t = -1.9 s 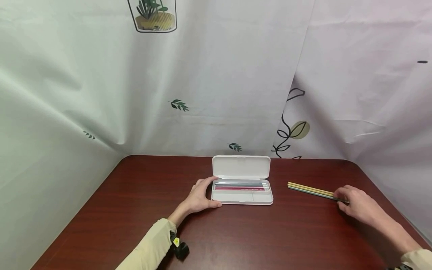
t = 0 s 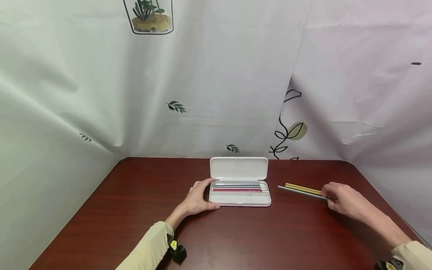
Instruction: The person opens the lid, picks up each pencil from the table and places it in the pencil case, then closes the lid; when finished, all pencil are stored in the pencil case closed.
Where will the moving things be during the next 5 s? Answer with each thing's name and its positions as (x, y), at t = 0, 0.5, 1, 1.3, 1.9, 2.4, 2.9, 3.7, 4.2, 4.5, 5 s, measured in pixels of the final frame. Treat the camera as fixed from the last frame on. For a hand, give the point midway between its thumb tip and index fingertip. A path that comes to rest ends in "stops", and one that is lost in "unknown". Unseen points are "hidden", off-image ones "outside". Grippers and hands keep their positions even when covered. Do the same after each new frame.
gray-green pencil: (308, 194) (293, 190) (276, 188) (267, 186) (252, 186) (243, 186) stops
right hand: (327, 202) (313, 196) (295, 193) (286, 191) (272, 189) (262, 189) (256, 188) (255, 188) (276, 182) (304, 190) (329, 198)

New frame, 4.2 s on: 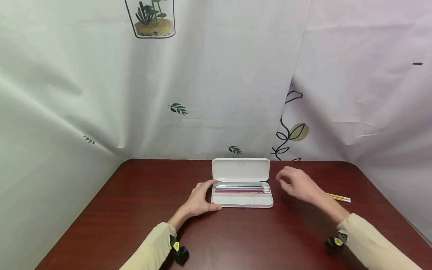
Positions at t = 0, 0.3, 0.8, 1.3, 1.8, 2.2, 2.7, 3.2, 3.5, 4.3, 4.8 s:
yellow pencil: (331, 197) (331, 197) (331, 197) (331, 197) (319, 194) (319, 194) (318, 195) (316, 193) (311, 191) (286, 186) (267, 186)
right hand: (278, 183) (306, 191) (331, 199) (336, 201) (335, 201) (335, 201) (334, 202) (333, 201) (329, 200) (302, 193) (284, 190)

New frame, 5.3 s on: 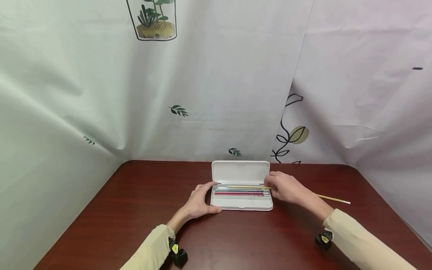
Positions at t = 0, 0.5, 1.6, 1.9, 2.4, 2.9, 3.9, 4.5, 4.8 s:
yellow pencil: (322, 197) (322, 197) (322, 197) (322, 197) (322, 197) (315, 193) (315, 194) (314, 194) (311, 192)
right hand: (269, 190) (261, 189) (263, 184) (293, 184) (327, 197) (333, 201) stops

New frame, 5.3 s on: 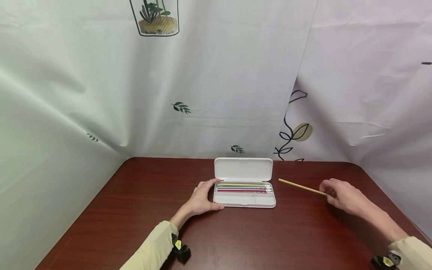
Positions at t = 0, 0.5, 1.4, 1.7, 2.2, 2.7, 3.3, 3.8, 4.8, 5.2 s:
yellow pencil: (308, 189) (299, 188) (277, 184) (268, 184) (254, 184) (246, 185) (243, 187) (242, 187) (243, 191) (243, 191)
right hand: (326, 197) (317, 195) (292, 190) (284, 190) (273, 189) (264, 188) (258, 189) (257, 190) (266, 173) (272, 159)

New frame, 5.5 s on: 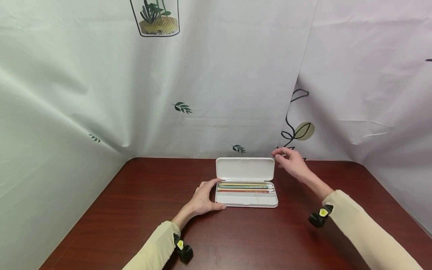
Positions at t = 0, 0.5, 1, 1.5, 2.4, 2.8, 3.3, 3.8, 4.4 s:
left hand: (220, 195) (220, 195) (220, 195) (219, 196) (219, 192) (214, 179) (217, 176) (218, 180) (218, 188)
right hand: (272, 156) (268, 158) (267, 160) (268, 164) (270, 172) (272, 175) (273, 178) (273, 180) (273, 188)

